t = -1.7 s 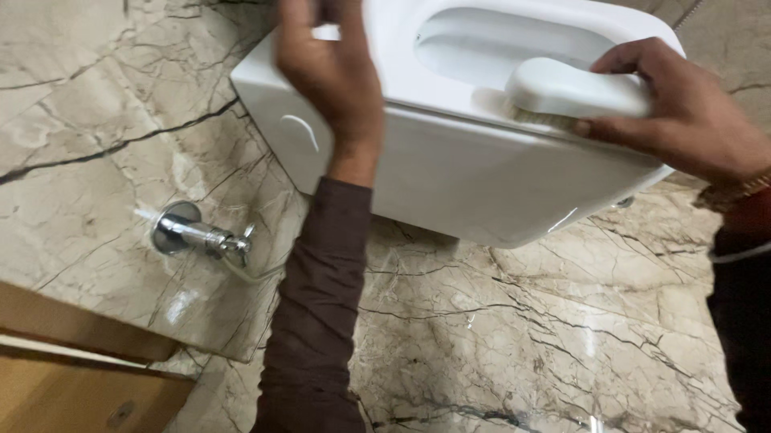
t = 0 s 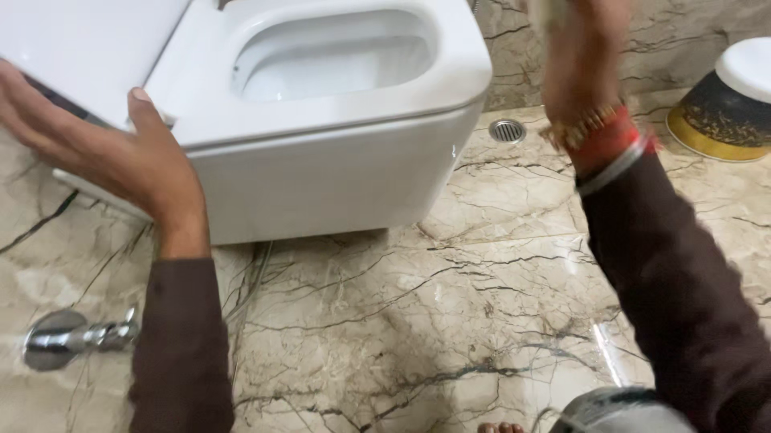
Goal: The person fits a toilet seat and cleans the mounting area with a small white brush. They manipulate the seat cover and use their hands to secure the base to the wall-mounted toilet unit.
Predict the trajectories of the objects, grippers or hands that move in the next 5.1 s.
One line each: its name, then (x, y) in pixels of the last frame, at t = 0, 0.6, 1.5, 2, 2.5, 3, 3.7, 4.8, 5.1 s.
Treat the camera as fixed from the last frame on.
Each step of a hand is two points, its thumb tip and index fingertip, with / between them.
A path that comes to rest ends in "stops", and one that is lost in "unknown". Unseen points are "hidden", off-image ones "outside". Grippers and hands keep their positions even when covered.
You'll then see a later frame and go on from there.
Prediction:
white scrub brush: (546, 14) (478, 184) (466, 198) (513, 118) (505, 115) (493, 159) (509, 72) (487, 71) (465, 128)
white toilet lid: (90, 51) (202, 19) hidden hidden hidden hidden hidden hidden hidden
left hand: (130, 102)/(15, 78) (476, 230)/(461, 212) (463, 225)/(474, 210) (507, 157)/(515, 151) (492, 142)/(504, 127) (494, 185)/(485, 174) (508, 122)/(508, 108) (482, 114)/(479, 100) (458, 165)/(461, 152)
right hand: outside (474, 207)/(488, 177) (463, 216)/(468, 183) (514, 138)/(504, 100) (510, 129)/(494, 98) (514, 172)/(494, 141) (525, 100)/(517, 50) (498, 87)/(488, 52) (474, 140)/(465, 118)

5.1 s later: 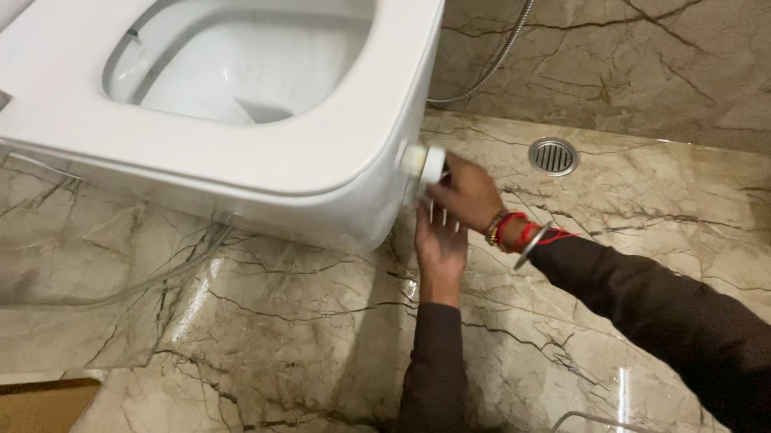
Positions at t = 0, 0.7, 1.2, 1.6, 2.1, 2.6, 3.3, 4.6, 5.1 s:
white scrub brush: (424, 167) (419, 181) (458, 86) (475, 50) (430, 162) (459, 74) (456, 60) (448, 97) (429, 139)
left hand: (415, 203)/(433, 185) (407, 216)/(422, 202) (446, 131)/(467, 114) (464, 139)/(464, 113) (432, 190)/(446, 173) (449, 144)/(458, 122) (449, 149)/(451, 117) (441, 167)/(438, 145) (417, 182)/(425, 178)
right hand: (427, 186)/(430, 154) (421, 197)/(430, 169) (449, 113)/(473, 60) (464, 73)/(488, 18) (437, 186)/(444, 134) (456, 109)/(495, 26) (455, 91)/(486, 12) (444, 111)/(474, 70) (429, 154)/(457, 113)

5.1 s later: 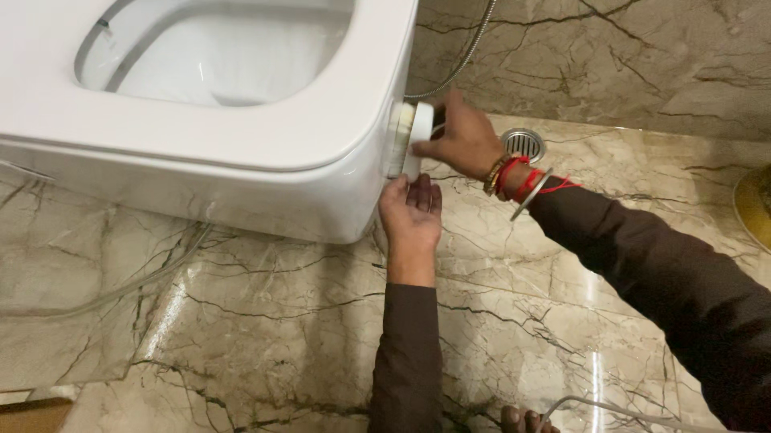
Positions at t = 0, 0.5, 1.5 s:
white scrub brush: (412, 137) (428, 114) (418, 143)
left hand: (401, 180)/(409, 176) (411, 177)/(419, 166) (410, 202)/(412, 190)
right hand: (413, 150)/(436, 113) (423, 123)/(453, 86) (413, 158)/(443, 116)

